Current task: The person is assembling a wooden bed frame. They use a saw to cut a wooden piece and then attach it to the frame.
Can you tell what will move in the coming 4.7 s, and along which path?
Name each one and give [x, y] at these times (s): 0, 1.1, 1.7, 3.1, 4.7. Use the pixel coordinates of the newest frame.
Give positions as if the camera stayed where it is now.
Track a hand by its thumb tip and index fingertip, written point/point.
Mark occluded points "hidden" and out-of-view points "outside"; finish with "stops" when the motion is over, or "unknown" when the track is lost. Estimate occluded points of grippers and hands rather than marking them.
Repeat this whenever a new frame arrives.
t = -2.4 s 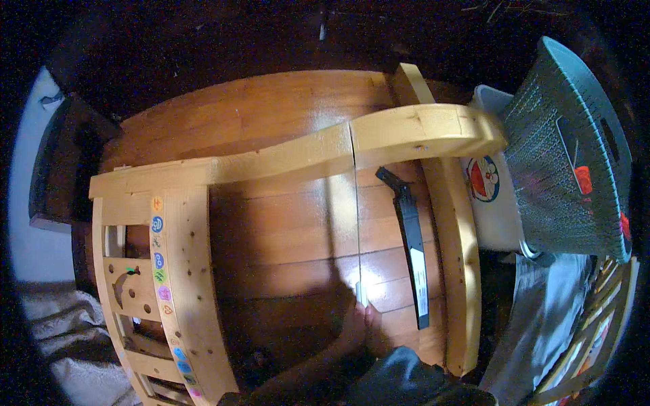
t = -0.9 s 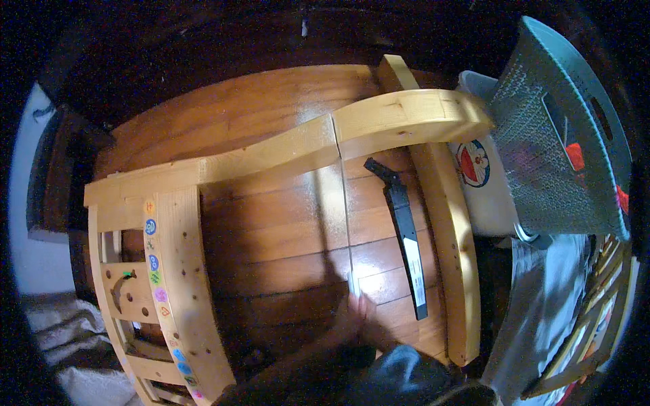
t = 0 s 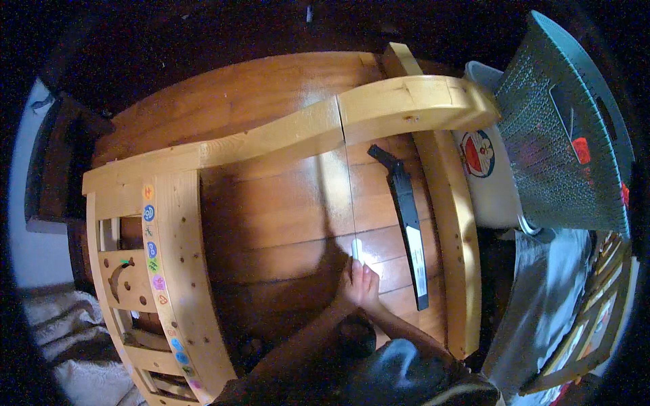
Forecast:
hand saw with white handle: [355, 233] [350, 152] [351, 187] [355, 256] [355, 249]
left hand: [355, 265]/[362, 269] [350, 175]/[358, 189] [351, 220]/[359, 228] [358, 284]/[365, 287] [357, 273]/[368, 273]
right hand: [354, 271]/[360, 261] [359, 185]/[346, 194] [356, 228]/[353, 233] [364, 279]/[358, 274] [353, 283]/[361, 275]

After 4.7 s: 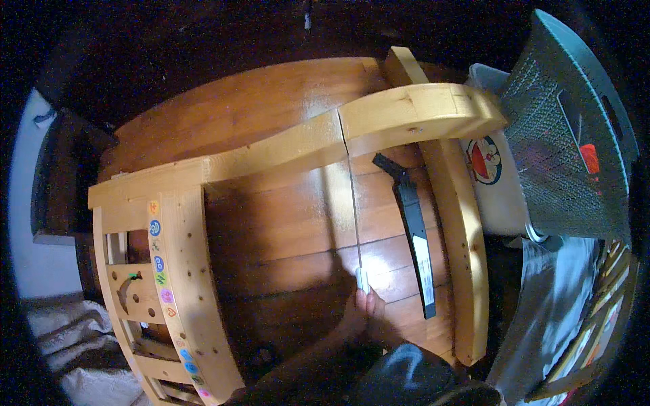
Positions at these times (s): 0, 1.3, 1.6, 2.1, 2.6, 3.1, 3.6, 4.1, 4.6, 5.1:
hand saw with white handle: [360, 261] [344, 152] [347, 153] [361, 257] [351, 245] [344, 164] [346, 200] [357, 255] [349, 170] [359, 222]
left hand: [362, 284]/[373, 283] [343, 174]/[358, 189] [347, 183]/[359, 195] [362, 283]/[375, 286] [358, 274]/[359, 268] [349, 193]/[359, 205] [353, 231]/[358, 236] [370, 282]/[367, 284] [348, 197]/[360, 207] [363, 255]/[367, 253]
right hand: [358, 295]/[366, 287] [358, 185]/[346, 195] [360, 194]/[350, 196] [368, 285]/[363, 280] [363, 274]/[356, 272] [357, 202]/[346, 207] [362, 235]/[352, 236] [364, 285]/[357, 281] [361, 203]/[350, 212] [367, 259]/[360, 263]

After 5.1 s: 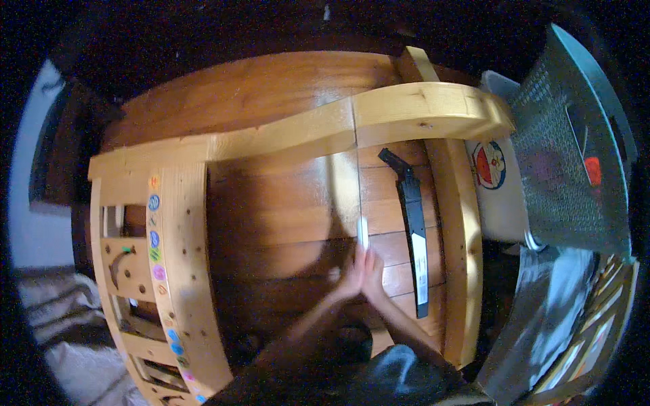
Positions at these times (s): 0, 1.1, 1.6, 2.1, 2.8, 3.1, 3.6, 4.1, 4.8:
hand saw with white handle: [362, 213] [377, 177] [378, 163] [376, 253] [370, 259] [370, 176] [372, 256] [364, 141] [368, 253]
left hand: [363, 248]/[367, 246] [374, 209]/[378, 211] [376, 194]/[382, 201] [377, 286]/[379, 280] [369, 285]/[376, 286] [366, 212]/[376, 220] [373, 284]/[379, 282] [362, 167]/[374, 181] [365, 282]/[364, 278]
right hand: [367, 251]/[359, 255] [368, 227]/[373, 210] [371, 219]/[378, 208] [358, 282]/[367, 277] [358, 285]/[368, 280] [367, 224]/[372, 223] [359, 274]/[369, 268] [372, 175]/[360, 188] [356, 280]/[362, 274]

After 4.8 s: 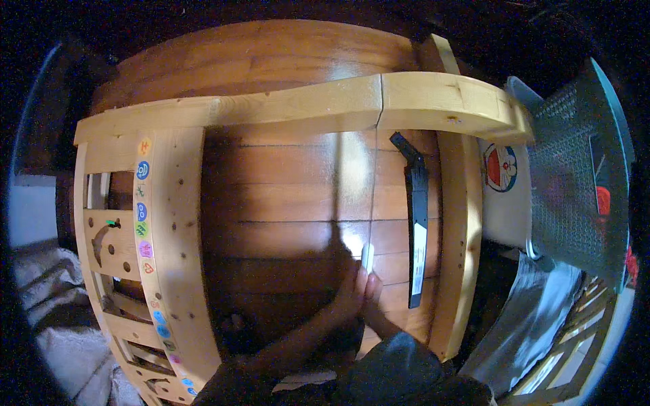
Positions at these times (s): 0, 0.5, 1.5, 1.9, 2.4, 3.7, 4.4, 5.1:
hand saw with white handle: [369, 239] [373, 161] [365, 236] [371, 164] [372, 140] [361, 216] stops
left hand: [363, 268]/[362, 263] [373, 199]/[372, 201] [358, 255]/[366, 251] [365, 198]/[373, 209] [368, 170]/[374, 187] [356, 248]/[359, 248] [357, 251]/[362, 250] [357, 250]/[364, 251]
right hand: [354, 264]/[361, 259] [379, 205]/[365, 210] [367, 262]/[362, 256] [376, 205]/[363, 208] [376, 177]/[363, 182] [366, 249]/[356, 248] [369, 253]/[358, 256] [369, 253]/[359, 247]

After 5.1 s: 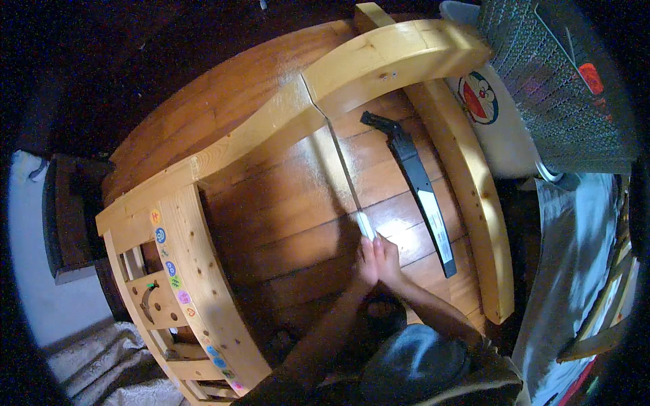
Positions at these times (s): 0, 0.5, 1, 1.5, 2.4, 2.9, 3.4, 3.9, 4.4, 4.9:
hand saw with white handle: [359, 207] [347, 175] [328, 124] [343, 178] [351, 126] [368, 157] [369, 195] [341, 139] [335, 124] [358, 206]
left hand: [364, 239]/[375, 237] [356, 206]/[367, 207] [334, 152]/[353, 163] [349, 207]/[361, 205] [355, 155]/[364, 164] [372, 195]/[376, 198] [377, 226]/[381, 229] [354, 176]/[363, 183] [339, 150]/[356, 161] [368, 235]/[376, 237]
right hand: [375, 239]/[367, 235] [365, 210]/[360, 214] [347, 156]/[340, 168] [363, 210]/[357, 209] [368, 169]/[370, 168] [381, 208]/[383, 199] [381, 229]/[377, 239] [359, 179]/[356, 187] [351, 155]/[347, 170] [369, 236]/[360, 242]

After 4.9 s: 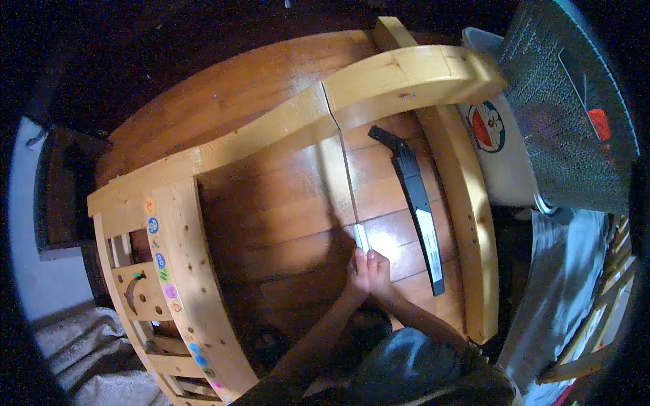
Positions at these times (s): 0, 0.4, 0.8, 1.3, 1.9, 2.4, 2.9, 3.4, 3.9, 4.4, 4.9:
hand saw with white handle: [356, 218] [345, 149] [356, 189] [356, 230] [363, 169] [350, 135] [352, 206] [352, 195] [340, 136] [347, 210] [346, 213]
left hand: [363, 248]/[370, 251] [354, 191]/[363, 199] [363, 222]/[365, 228] [359, 247]/[371, 249] [375, 219]/[376, 217] [359, 175]/[366, 179] [366, 240]/[366, 239] [350, 229]/[357, 231] [340, 173]/[354, 184] [354, 237]/[355, 233] [349, 241]/[356, 241]
right hand: [366, 250]/[356, 254] [359, 191]/[351, 195] [367, 226]/[361, 232] [365, 256]/[358, 256] [365, 218]/[366, 206] [361, 179]/[359, 186] [366, 235]/[359, 237] [358, 230]/[349, 232] [352, 177]/[342, 192] [362, 241]/[355, 238] [364, 241]/[353, 242]

